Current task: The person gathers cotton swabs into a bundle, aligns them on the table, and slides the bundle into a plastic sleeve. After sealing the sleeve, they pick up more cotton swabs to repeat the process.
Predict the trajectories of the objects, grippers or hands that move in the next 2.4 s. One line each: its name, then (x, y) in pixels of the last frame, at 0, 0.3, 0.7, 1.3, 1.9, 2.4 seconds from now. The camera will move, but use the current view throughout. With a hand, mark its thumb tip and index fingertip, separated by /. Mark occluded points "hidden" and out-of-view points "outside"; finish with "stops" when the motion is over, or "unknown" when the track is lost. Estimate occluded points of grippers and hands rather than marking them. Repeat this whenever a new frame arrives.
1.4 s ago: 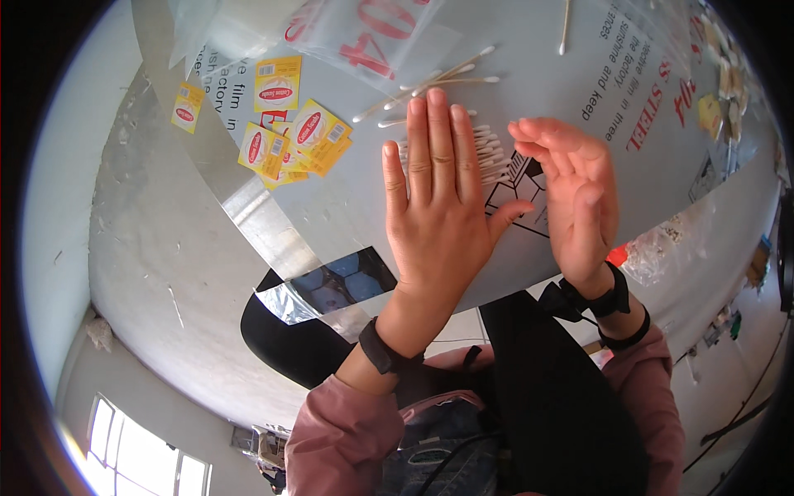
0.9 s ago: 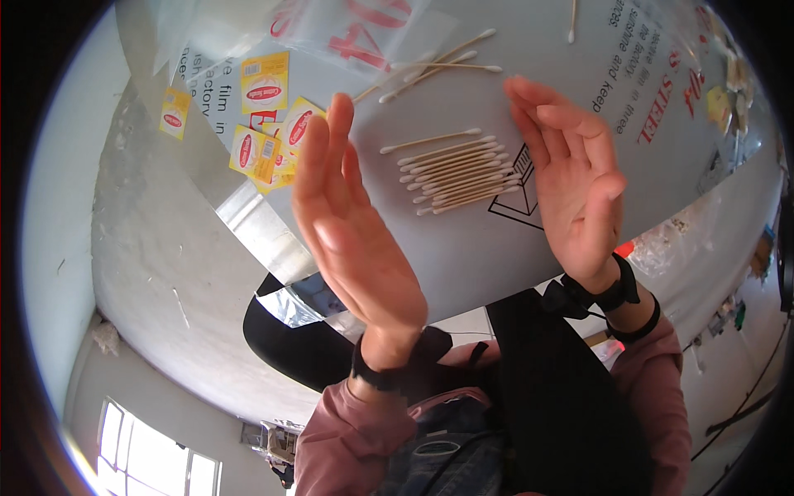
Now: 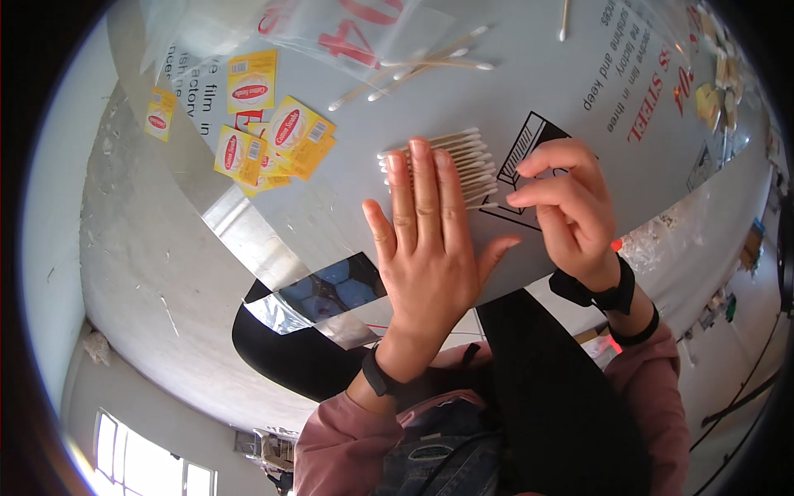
bundle of cotton swabs: (439, 171) (432, 151) (436, 158) stops
left hand: (515, 233)/(430, 154) (524, 207)/(419, 124) (524, 208)/(425, 130) (523, 205)/(427, 131) unknown
right hand: (542, 185)/(522, 189) (531, 188)/(512, 187) (521, 187)/(506, 181) (520, 183)/(504, 172) (521, 163)/(501, 157) (517, 167)/(491, 153)

